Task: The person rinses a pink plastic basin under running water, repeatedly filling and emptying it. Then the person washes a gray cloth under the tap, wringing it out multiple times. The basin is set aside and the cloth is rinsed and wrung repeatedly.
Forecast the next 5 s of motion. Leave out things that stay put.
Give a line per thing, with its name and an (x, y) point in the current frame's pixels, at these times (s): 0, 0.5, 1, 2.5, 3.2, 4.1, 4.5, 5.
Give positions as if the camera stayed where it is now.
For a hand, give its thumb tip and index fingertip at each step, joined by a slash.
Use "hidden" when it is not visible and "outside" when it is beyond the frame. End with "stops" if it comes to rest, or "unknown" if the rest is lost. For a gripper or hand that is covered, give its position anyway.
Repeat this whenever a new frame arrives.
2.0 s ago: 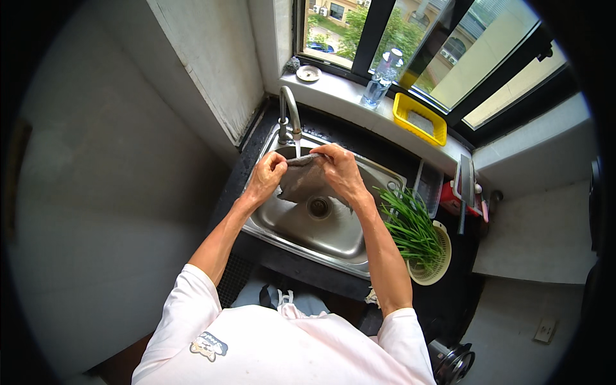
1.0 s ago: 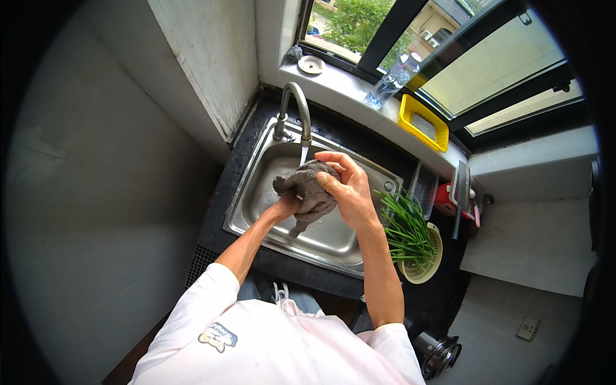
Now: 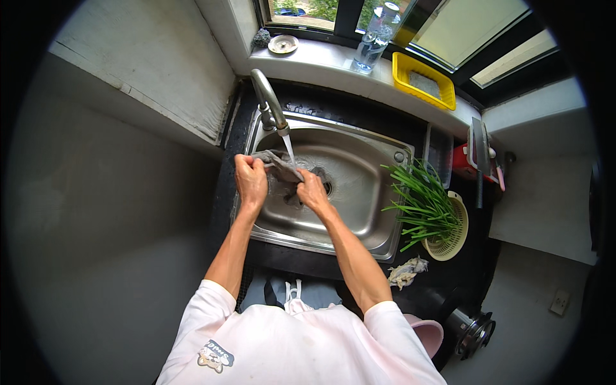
gray cloth: (282, 169) (290, 172) (302, 174) (298, 180) (269, 191) (274, 195) (289, 184) (272, 189)
left hand: (257, 160)/(254, 161) (282, 183)/(282, 161) (293, 176)/(297, 170) (288, 181)/(291, 166) (268, 179)/(282, 180) (273, 181)/(284, 175) (279, 183)/(280, 182) (265, 183)/(281, 177)
right hand: (305, 185)/(299, 170) (296, 176)/(298, 176) (302, 184)/(304, 169) (300, 191)/(305, 174) (250, 215)/(257, 203) (246, 209)/(258, 205) (297, 159)/(302, 165) (249, 200)/(263, 203)

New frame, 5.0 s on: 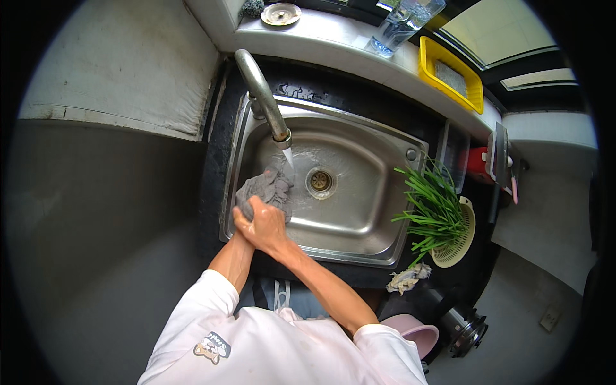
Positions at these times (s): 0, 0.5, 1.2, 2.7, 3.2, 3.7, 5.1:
gray cloth: (266, 191) (287, 175) (285, 177) (268, 178) (295, 178) (273, 177) (290, 184)
left hand: (258, 182)/(276, 174) (280, 177)/(277, 182) (250, 186)/(251, 180) (260, 169)/(269, 171) (287, 179)/(288, 159) (263, 175)/(277, 176) (290, 201)/(287, 179)
right hand: (239, 207)/(255, 209) (295, 166)/(300, 176) (328, 150)/(339, 136) (275, 162)/(285, 172) (294, 192)/(304, 178) (258, 197)/(264, 191) (289, 196)/(292, 196)

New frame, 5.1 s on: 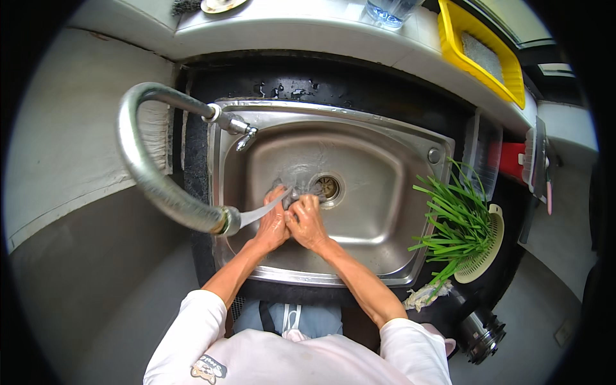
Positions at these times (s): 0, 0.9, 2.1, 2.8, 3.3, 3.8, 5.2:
gray cloth: (290, 196) (290, 175) (290, 176) (292, 177) (292, 171) (282, 193) (285, 170)
left hand: (292, 215)/(286, 191) (290, 200)/(284, 176) (286, 192)/(281, 157) (296, 192)/(288, 164) (288, 184)/(282, 158) (286, 198)/(279, 179) (289, 178)/(280, 160)
right hand: (289, 212)/(293, 210) (280, 184)/(282, 185) (298, 166)/(302, 166) (302, 167)/(305, 166) (304, 150)/(307, 151) (278, 178)/(280, 180) (285, 147)/(288, 151)

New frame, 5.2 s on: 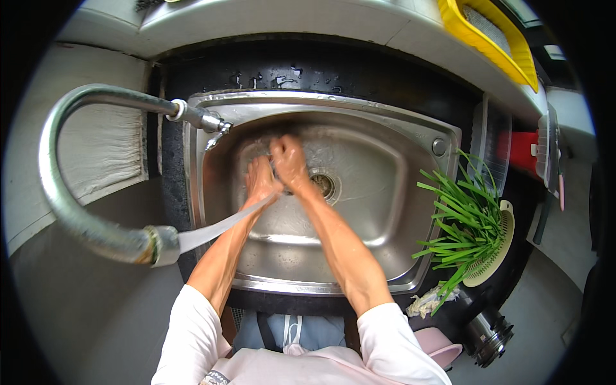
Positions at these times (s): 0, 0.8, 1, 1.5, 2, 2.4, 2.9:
gray cloth: (274, 168) (287, 157) (279, 184) (285, 166) (286, 166) (275, 179) (280, 181)
left hand: (280, 178)/(269, 158) (289, 178)/(276, 149) (284, 196)/(271, 168) (289, 185)/(276, 153) (288, 178)/(280, 154) (288, 195)/(278, 172) (289, 200)/(276, 174)
right hand: (273, 144)/(277, 148) (297, 144)/(303, 137) (278, 186)/(285, 181) (293, 154)/(298, 148) (294, 142)/(296, 144) (271, 179)/(276, 180) (271, 194)/(277, 193)

